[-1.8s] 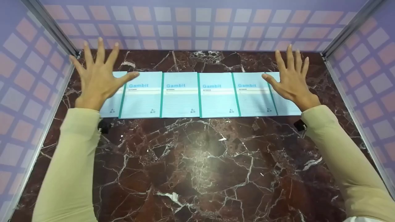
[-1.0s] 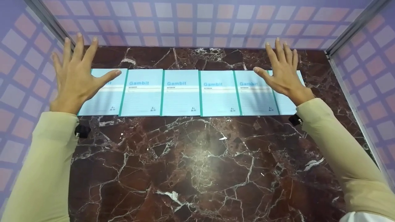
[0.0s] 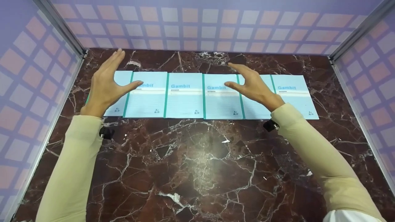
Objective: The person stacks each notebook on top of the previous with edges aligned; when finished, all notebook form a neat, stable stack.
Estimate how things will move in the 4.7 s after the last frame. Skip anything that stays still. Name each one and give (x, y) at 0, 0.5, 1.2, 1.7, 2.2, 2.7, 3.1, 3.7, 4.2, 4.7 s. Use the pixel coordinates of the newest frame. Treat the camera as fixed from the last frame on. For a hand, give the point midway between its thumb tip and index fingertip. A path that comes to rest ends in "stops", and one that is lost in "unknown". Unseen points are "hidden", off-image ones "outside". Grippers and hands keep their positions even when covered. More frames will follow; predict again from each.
light blue Gambit notebook: (185, 96) (185, 96) (185, 96) (185, 96) (185, 96) (184, 95) (185, 95) (185, 100) (185, 103) (184, 105)
left hand: (132, 65) (148, 76) (166, 93) (173, 105) (172, 110) (171, 111) (171, 113) (171, 116) (168, 116) (162, 118)
right hand: (225, 72) (211, 83) (201, 95) (195, 105) (195, 109) (195, 110) (195, 112) (196, 115) (196, 119) (197, 122)

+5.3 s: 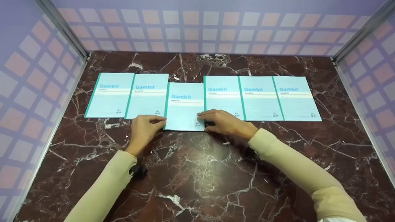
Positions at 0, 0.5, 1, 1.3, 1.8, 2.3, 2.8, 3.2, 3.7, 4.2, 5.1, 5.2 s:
light blue Gambit notebook: (185, 106) (185, 106) (185, 104) (185, 102) (185, 100) (188, 97) (197, 89) (208, 87) (218, 87) (222, 90) (224, 96) (224, 96)
left hand: (164, 118) (165, 113) (162, 109) (163, 108) (163, 108) (167, 106) (177, 103) (187, 99) (199, 100) (203, 102) (206, 107) (206, 107)
right hand: (199, 122) (199, 121) (200, 115) (202, 112) (202, 109) (205, 105) (214, 100) (224, 99) (234, 99) (238, 101) (240, 107) (240, 107)

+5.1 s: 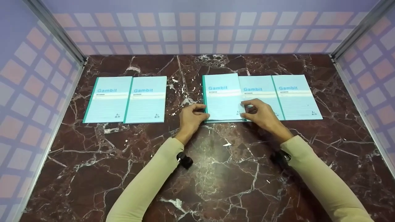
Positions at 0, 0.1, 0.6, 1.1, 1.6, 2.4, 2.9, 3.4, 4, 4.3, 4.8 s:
light blue Gambit notebook: (223, 97) (223, 97) (223, 98) (222, 98) (221, 98) (217, 100) (216, 100) (211, 98) (206, 98) stops
left hand: (206, 108) (206, 109) (206, 109) (204, 108) (203, 109) (198, 117) (197, 116) (192, 114) (188, 114) (187, 114) (180, 109)
right hand: (239, 107) (239, 108) (239, 111) (239, 112) (238, 114) (233, 116) (233, 117) (226, 114) (222, 114) (222, 114) (216, 106)

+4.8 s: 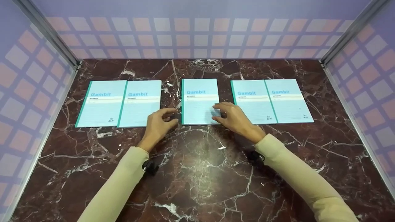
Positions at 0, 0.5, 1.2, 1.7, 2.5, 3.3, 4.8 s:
light blue Gambit notebook: (139, 103) (139, 103) (139, 103) (139, 103) (139, 103) (145, 103) (150, 102)
left hand: (175, 113) (152, 108) (130, 109) (129, 115) (134, 117) (131, 116) (128, 111)
right hand: (210, 110) (191, 107) (169, 108) (160, 111) (159, 113) (162, 113) (167, 107)

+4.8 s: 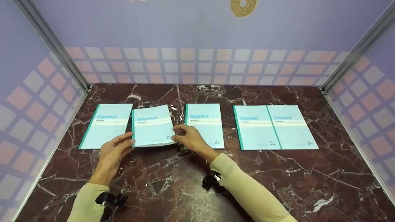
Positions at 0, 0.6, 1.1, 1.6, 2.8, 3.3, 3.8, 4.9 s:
light blue Gambit notebook: (154, 126) (161, 124) (176, 120) (194, 116) (205, 121) stops
left hand: (132, 134) (140, 135) (155, 133) (172, 130) (186, 134) (185, 136) (185, 141) (184, 141)
right hand: (170, 131) (177, 130) (192, 128) (209, 127) (219, 132) (218, 138) (220, 140) (220, 141)

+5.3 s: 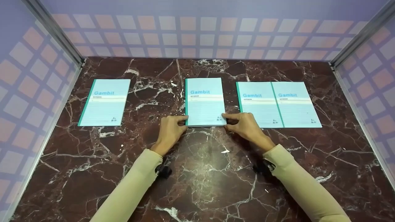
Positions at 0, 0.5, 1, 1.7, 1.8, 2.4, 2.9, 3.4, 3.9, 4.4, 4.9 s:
light blue Gambit notebook: (259, 104) (259, 104) (259, 104) (259, 104) (259, 104) (259, 104) (258, 105) (260, 104) (257, 103) (256, 102) (252, 100)
left hand: (186, 119) (186, 119) (201, 111) (237, 113) (240, 114) (246, 117) (245, 117) (250, 115) (245, 109) (242, 108) (233, 108)
right hand: (221, 118) (222, 119) (236, 109) (265, 106) (268, 107) (272, 115) (271, 117) (270, 118) (270, 113) (273, 113) (268, 110)

